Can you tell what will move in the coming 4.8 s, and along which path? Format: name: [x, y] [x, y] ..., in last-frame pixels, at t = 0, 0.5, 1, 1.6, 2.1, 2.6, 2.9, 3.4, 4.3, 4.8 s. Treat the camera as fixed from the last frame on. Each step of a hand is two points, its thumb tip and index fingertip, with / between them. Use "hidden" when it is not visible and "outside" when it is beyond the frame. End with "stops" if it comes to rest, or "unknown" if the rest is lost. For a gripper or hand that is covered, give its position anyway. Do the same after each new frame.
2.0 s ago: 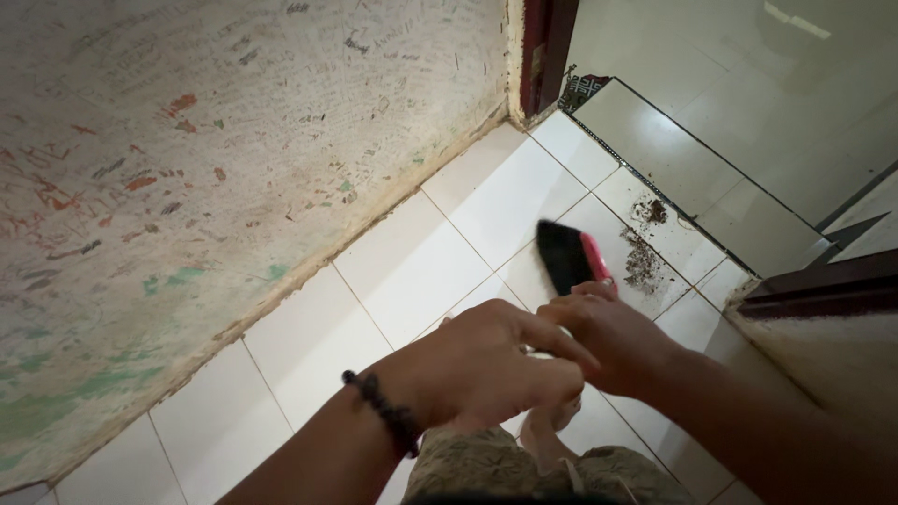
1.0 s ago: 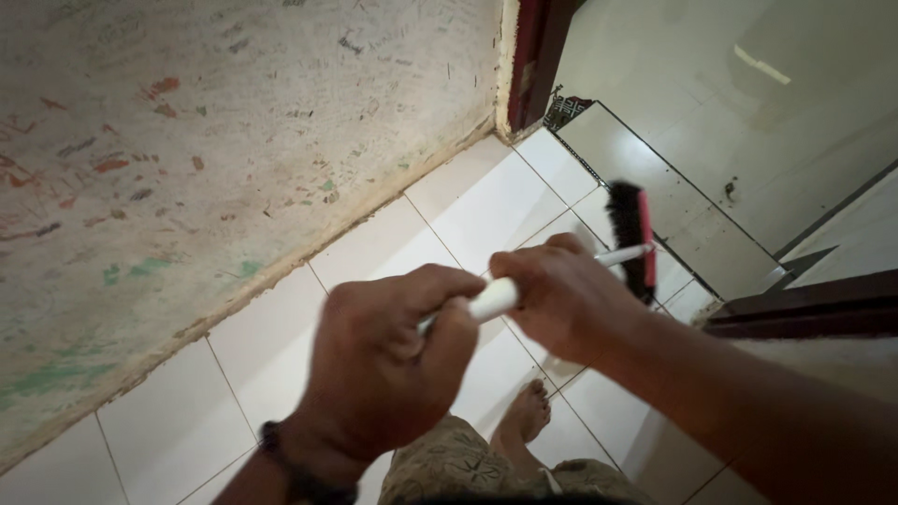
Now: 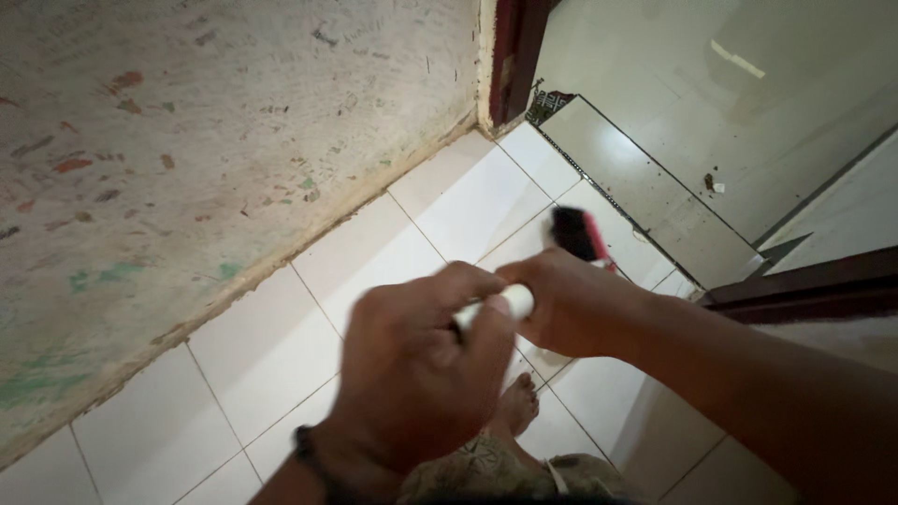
pink and black broom with white handle: [581, 247] [644, 238] [645, 248] [416, 239] [595, 174] [544, 121] [567, 83] [537, 72] [577, 80] [603, 135]
left hand: [493, 303]/[503, 297] [554, 322]/[564, 283] [604, 342]/[609, 301] [339, 235]/[384, 222] [547, 238]/[564, 221] [475, 137]/[491, 130] [480, 101]/[497, 97] [513, 89]/[521, 88] [511, 104]/[530, 103] [502, 147]/[525, 153]
right hand: [514, 323]/[496, 299] [568, 301]/[570, 291] [605, 317]/[603, 309] [410, 273]/[412, 251] [550, 254]/[548, 227] [492, 200]/[486, 185] [509, 163]/[508, 146] [513, 161]/[501, 139] [525, 156]/[525, 146] [512, 195]/[506, 187]

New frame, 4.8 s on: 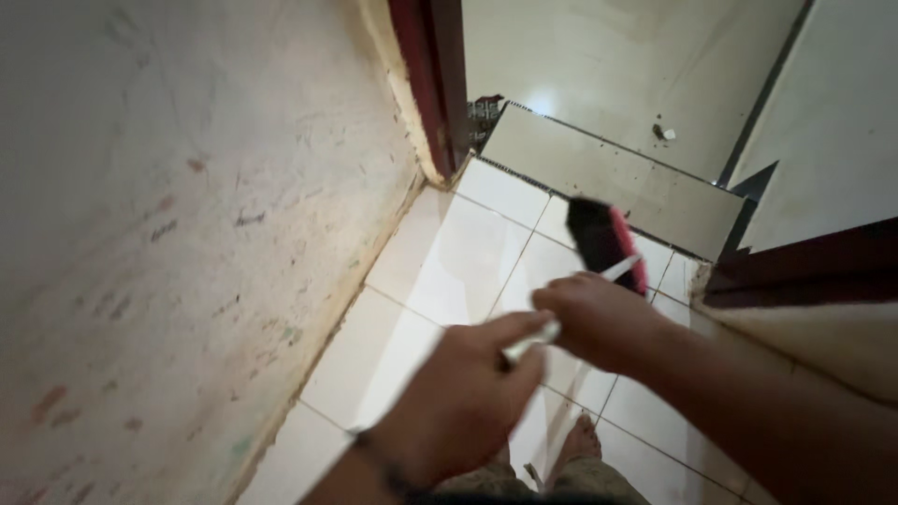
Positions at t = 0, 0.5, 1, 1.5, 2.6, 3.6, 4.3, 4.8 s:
pink and black broom with white handle: [615, 271] [541, 292] [702, 354] [781, 354] [612, 161] [627, 116] [618, 138] [617, 109]
left hand: [534, 362]/[548, 332] [464, 295]/[493, 286] [686, 319]/[679, 335] outside/[820, 346] [643, 40]/[615, 76] [667, 1]/[630, 32] [651, 17]/[622, 43] outside
right hand: [535, 336]/[524, 328] [514, 315]/[531, 301] [669, 366]/[677, 372] [731, 371]/[743, 351] [574, 194]/[591, 229] [593, 147]/[610, 178] [582, 182]/[602, 206] [588, 158]/[610, 188]

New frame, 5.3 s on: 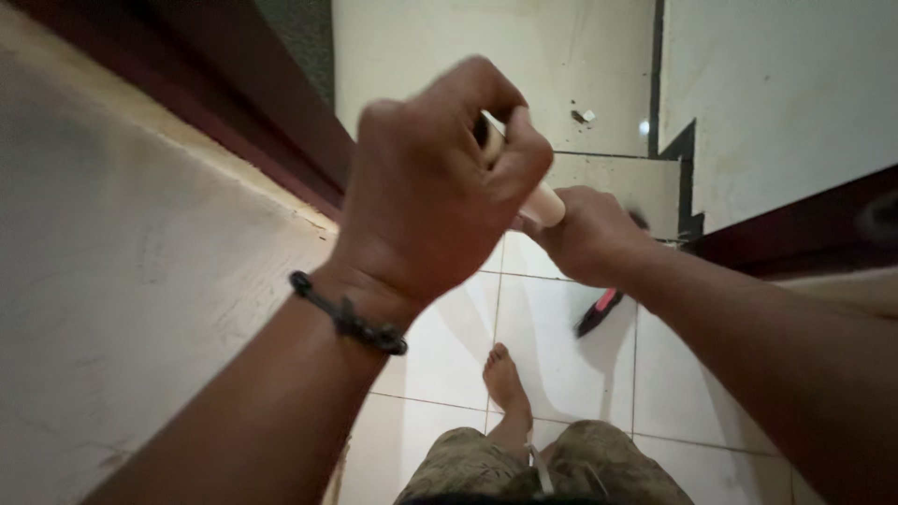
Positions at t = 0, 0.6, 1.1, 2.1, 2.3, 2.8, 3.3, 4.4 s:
pink and black broom with white handle: [544, 208] [528, 233] [491, 230] [559, 266] [635, 315] [540, 232] [589, 276] [580, 218]
left hand: [531, 116]/[512, 132] [493, 181]/[492, 204] [387, 108]/[411, 155] [516, 169]/[524, 205] [636, 273]/[635, 282] [526, 117]/[522, 178] [601, 183]/[584, 229] [610, 124]/[588, 147]
right hand: [506, 220]/[536, 233] [509, 243]/[524, 251] [472, 254]/[514, 271] [548, 284]/[577, 304] [609, 323]/[626, 335] [512, 240]/[529, 255] [546, 288]/[568, 289] [533, 231]/[556, 231]

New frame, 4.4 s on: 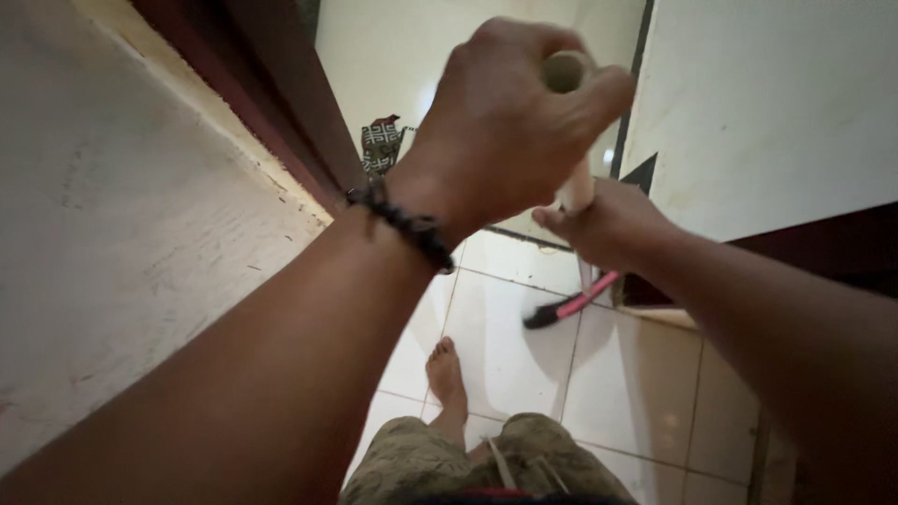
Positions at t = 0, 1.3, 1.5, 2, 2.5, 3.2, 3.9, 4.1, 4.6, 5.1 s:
pink and black broom with white handle: [577, 192] [522, 141] [535, 217] [548, 196] [568, 295] [541, 243] [547, 243] [579, 303] [284, 296] [487, 331]
left hand: [620, 81]/[594, 109] [555, 75]/[534, 80] [557, 95]/[550, 132] [556, 91]/[558, 134] [610, 160]/[593, 183] [568, 122]/[563, 169] [536, 133]/[540, 181] [575, 195]/[570, 216] [61, 268]/[123, 271] [440, 373]/[449, 350]
right hand: [527, 210]/[548, 213] [493, 180]/[539, 215] [505, 234]/[551, 259] [511, 214]/[549, 232] [542, 216]/[567, 223] [500, 247]/[542, 276] [513, 259]/[565, 270] [535, 237]/[555, 233] [305, 324]/[324, 300] [506, 328]/[497, 309]

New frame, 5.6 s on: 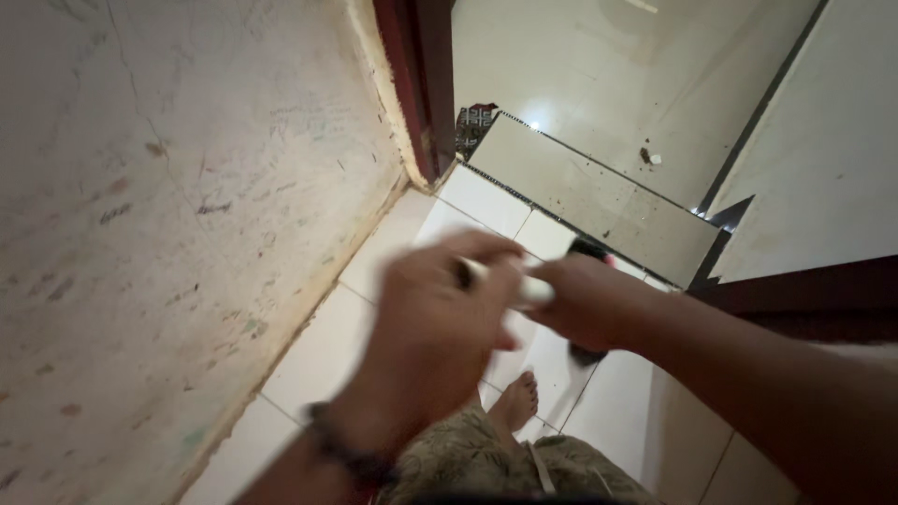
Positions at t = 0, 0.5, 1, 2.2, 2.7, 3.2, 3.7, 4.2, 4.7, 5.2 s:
pink and black broom with white handle: [535, 292] [519, 249] [572, 227] [856, 165] outside outside outside outside [746, 171] outside
left hand: [515, 272]/[525, 270] [472, 220]/[491, 224] [619, 241]/[613, 242] outside unknown
right hand: [523, 312]/[535, 311] [503, 273]/[519, 268] [558, 269]/[556, 261] [685, 244]/[699, 204] [744, 147]/[737, 173] [728, 171]/[724, 168] [786, 24]/[794, 25] [745, 94]/[755, 111] [741, 139]/[736, 152] [767, 171]/[771, 182]

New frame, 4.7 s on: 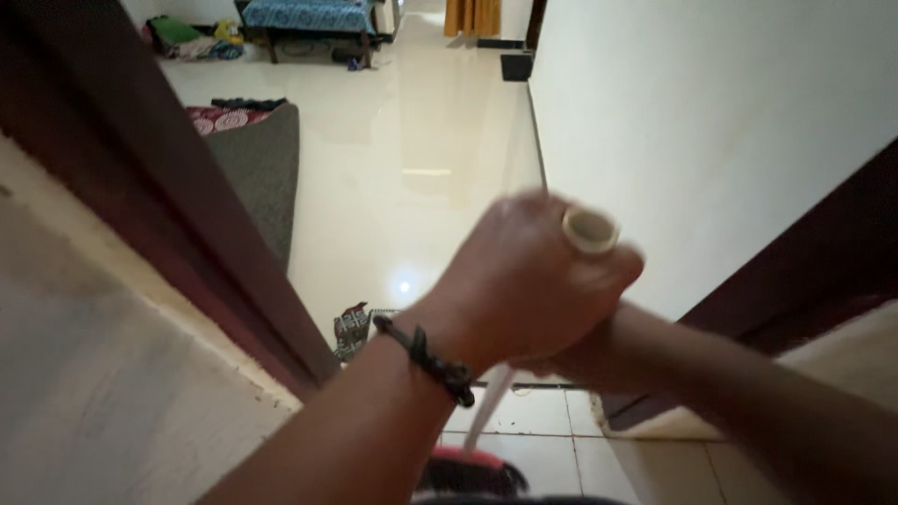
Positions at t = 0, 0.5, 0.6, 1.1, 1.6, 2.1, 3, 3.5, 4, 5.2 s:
pink and black broom with white handle: [497, 387] [598, 330] [594, 295] [557, 352] [340, 350] [439, 391] [383, 461] outside [256, 444] [350, 449]
left hand: [628, 247]/[585, 289] [655, 329]/[642, 327] [663, 294]/[638, 297] [588, 354]/[570, 353] [387, 355]/[396, 359] [441, 475]/[426, 446] [383, 464]/[387, 434] outside/[278, 487] [195, 452]/[218, 438] [324, 452]/[343, 434]
right hand: [506, 337]/[513, 339] [546, 330]/[556, 332] [546, 320]/[555, 315] [511, 369]/[524, 364] [372, 398]/[382, 388] [454, 455]/[430, 413] [410, 459]/[378, 422] outside/[289, 490] [284, 469]/[275, 438] [398, 449]/[380, 410]

